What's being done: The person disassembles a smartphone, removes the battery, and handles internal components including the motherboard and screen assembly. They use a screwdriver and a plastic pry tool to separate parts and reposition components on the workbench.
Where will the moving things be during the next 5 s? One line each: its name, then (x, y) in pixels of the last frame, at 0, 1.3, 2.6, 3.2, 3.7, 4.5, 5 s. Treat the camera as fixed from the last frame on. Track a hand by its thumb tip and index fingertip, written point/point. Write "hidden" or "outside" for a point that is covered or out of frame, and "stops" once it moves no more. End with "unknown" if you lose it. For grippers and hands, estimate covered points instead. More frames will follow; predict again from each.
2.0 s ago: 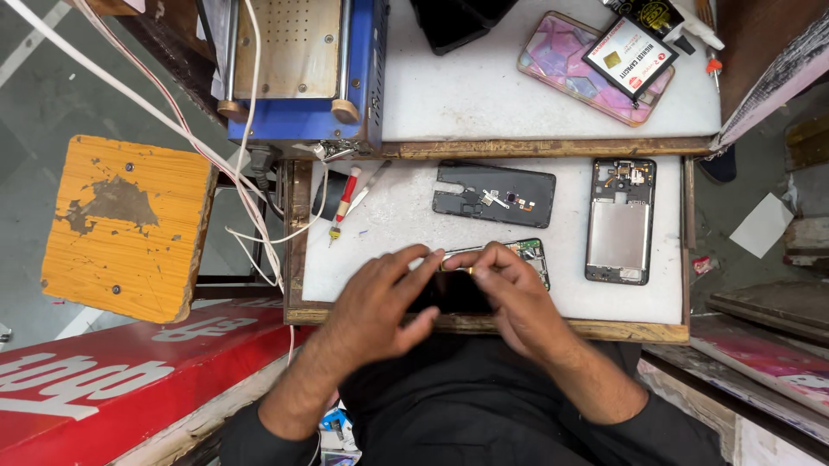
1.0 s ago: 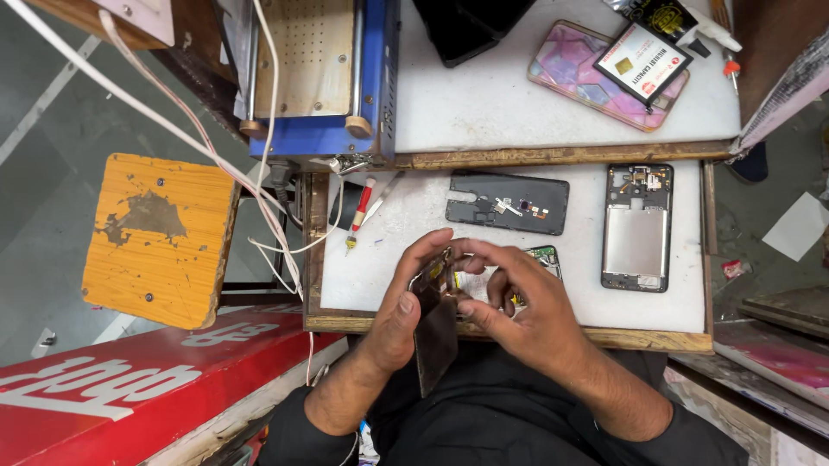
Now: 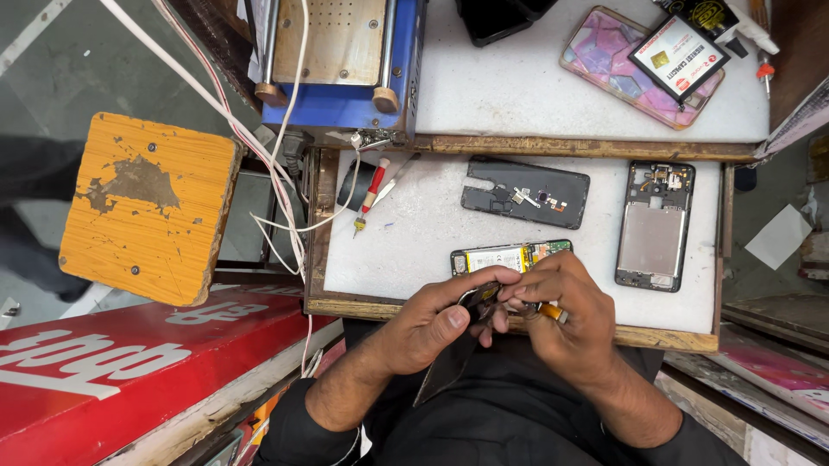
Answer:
black phone screen assembly with flex cable: (456, 343) (437, 271) (420, 272) (420, 272) (418, 270) (425, 271) (425, 271)
left hand: (460, 309)/(512, 275) (518, 282)/(520, 266) (505, 283)/(523, 264) (508, 286)/(522, 262) (509, 274)/(517, 248) (514, 299)/(533, 281) (512, 299)/(530, 283)
right hand: (520, 295)/(523, 295) (561, 280)/(554, 255) (540, 316)/(532, 287) (540, 311)/(536, 291) (552, 309)/(544, 285) (559, 307)/(549, 291) (572, 303)/(561, 291)

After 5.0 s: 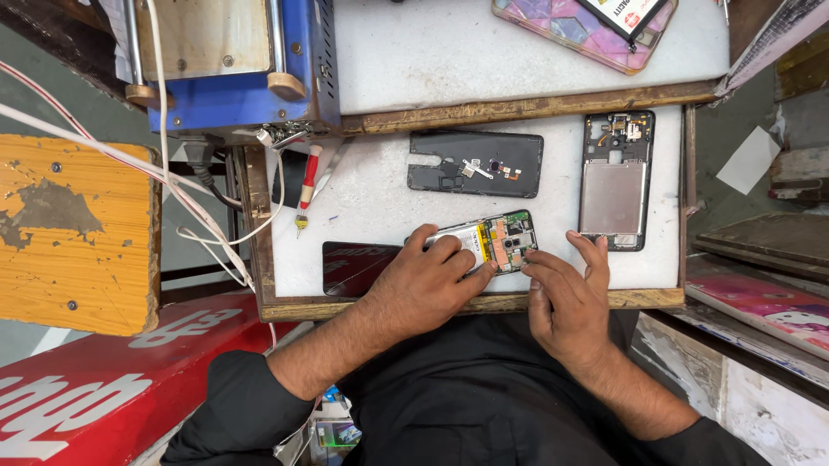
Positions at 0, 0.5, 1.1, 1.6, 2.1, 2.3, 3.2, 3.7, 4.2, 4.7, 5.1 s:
black phone screen assembly with flex cable: (381, 268) (381, 268) (381, 268) (406, 269) (431, 310) (439, 311) (466, 296) (395, 265) (384, 268) (380, 259) (377, 259)
opened phone body with battery and motherboard: (474, 247) (478, 243) (474, 246) (479, 263) (462, 273) (462, 273) (462, 273) (462, 273) (471, 278) (483, 255) (491, 249)
left hand: (475, 284)/(490, 265) (479, 292)/(495, 263) (479, 303)/(498, 262) (416, 308)/(430, 251) (388, 301)/(456, 270) (403, 293)/(464, 272) (436, 329)/(473, 291) (400, 306)/(407, 255) (488, 269)/(495, 248) (472, 252)/(488, 232) (469, 252)/(491, 228)
right hand: (539, 277)/(526, 267) (538, 277)/(526, 266) (535, 282)/(525, 271) (517, 272)/(507, 258) (459, 283)/(466, 231) (467, 275)/(473, 261) (523, 238)/(523, 226) (509, 255)/(508, 245) (515, 249)/(512, 234) (534, 251)/(528, 240) (534, 249)/(527, 240)

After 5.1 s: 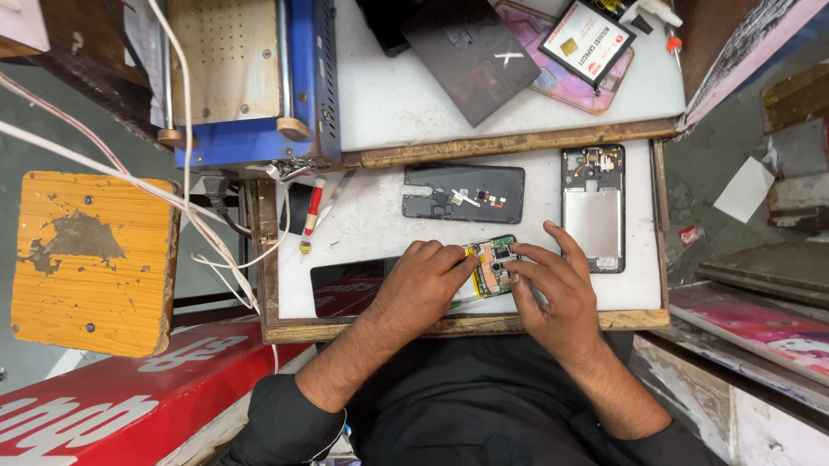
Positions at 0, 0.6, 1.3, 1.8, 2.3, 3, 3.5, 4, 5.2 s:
black phone screen assembly with flex cable: (372, 286) (370, 287) (373, 289) (373, 287) (374, 288) (375, 286) (374, 288) (397, 271) (403, 229)
left hand: (457, 278)/(477, 256) (461, 279)/(474, 263) (463, 280)/(479, 261) (461, 285)/(473, 265) (464, 278)/(476, 259) (468, 281)/(473, 267) (447, 305)/(451, 253) (377, 302)/(403, 257) (297, 223)/(267, 207)
right hand: (517, 275)/(509, 266) (516, 277)/(508, 267) (512, 280)/(504, 267) (510, 281)/(501, 268) (511, 281)/(502, 267) (511, 280)/(503, 267) (497, 289)/(490, 263) (496, 291)/(489, 267) (517, 290)/(506, 279)

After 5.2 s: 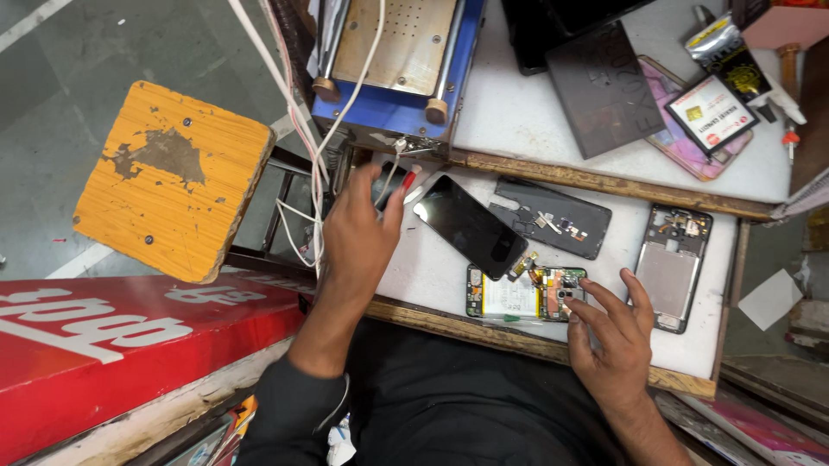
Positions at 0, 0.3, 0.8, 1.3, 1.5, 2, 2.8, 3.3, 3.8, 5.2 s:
white charging cable: (317, 220) (350, 177) (324, 252) stops
left hand: (394, 194)/(373, 171) (366, 209)/(355, 179) (445, 301)/(450, 281) (448, 302)/(446, 289) (447, 304)/(445, 294) (449, 303)/(447, 294) (460, 304)/(480, 291) stops
right hand: (575, 316)/(571, 303) (578, 321)/(570, 304) (579, 324)/(571, 309) (472, 341)/(473, 304) (466, 341)/(470, 301) (467, 338)/(471, 302) (521, 340)/(519, 313) (547, 323)/(554, 285) (557, 317)/(552, 289) (557, 319)/(551, 291)

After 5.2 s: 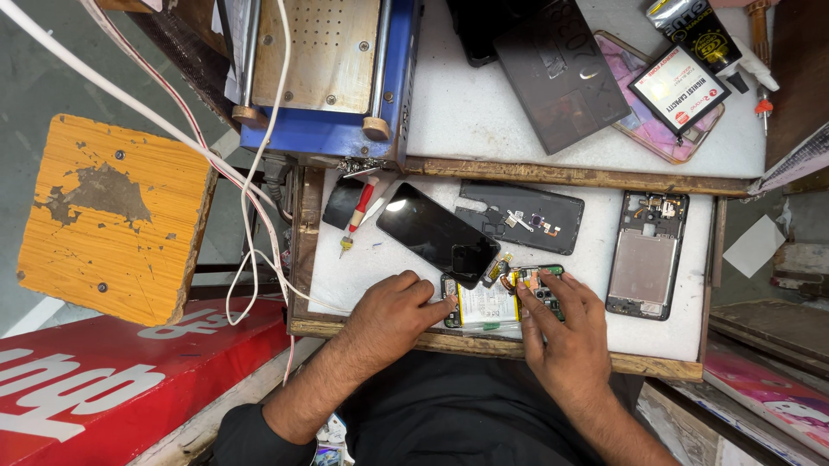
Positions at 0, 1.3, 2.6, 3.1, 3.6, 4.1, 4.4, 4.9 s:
black phone screen assembly with flex cable: (438, 234) (438, 234) (453, 262) (494, 239) (497, 247) stops
left hand: (430, 316)/(446, 304) (408, 278)/(431, 243) (408, 278)/(468, 247) (446, 263)/(410, 215) (456, 254)/(447, 213) stops
right hand: (530, 317)/(521, 290) (529, 316)/(522, 288) (506, 299)/(504, 262) (543, 273)/(530, 251) (546, 283)/(541, 256) (543, 295)/(537, 262) stops

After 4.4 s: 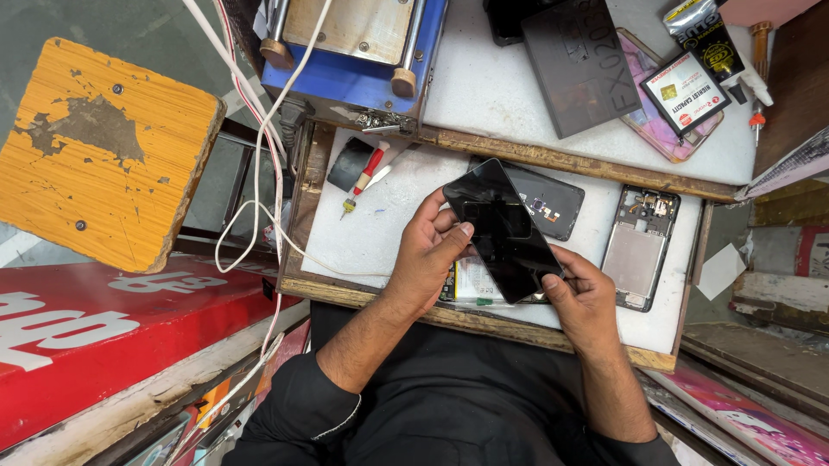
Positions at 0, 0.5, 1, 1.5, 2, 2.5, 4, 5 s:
black phone screen assembly with flex cable: (503, 230) (501, 229) (492, 222) (491, 223) (489, 225) (487, 223) (437, 199) (437, 199)
left hand: (468, 226)/(462, 187) (467, 226)/(460, 186) (458, 217)/(450, 180) (457, 219)/(449, 180) (457, 221)/(448, 182) (453, 220)/(447, 183) (426, 277)/(427, 258) (416, 252)/(413, 228)
right hand: (546, 277)/(542, 247) (544, 276)/(542, 245) (537, 280)/(558, 230) (536, 281)/(551, 236) (536, 283)/(550, 237) (533, 285)/(549, 237) (572, 269)/(573, 249) (581, 321)/(576, 261)

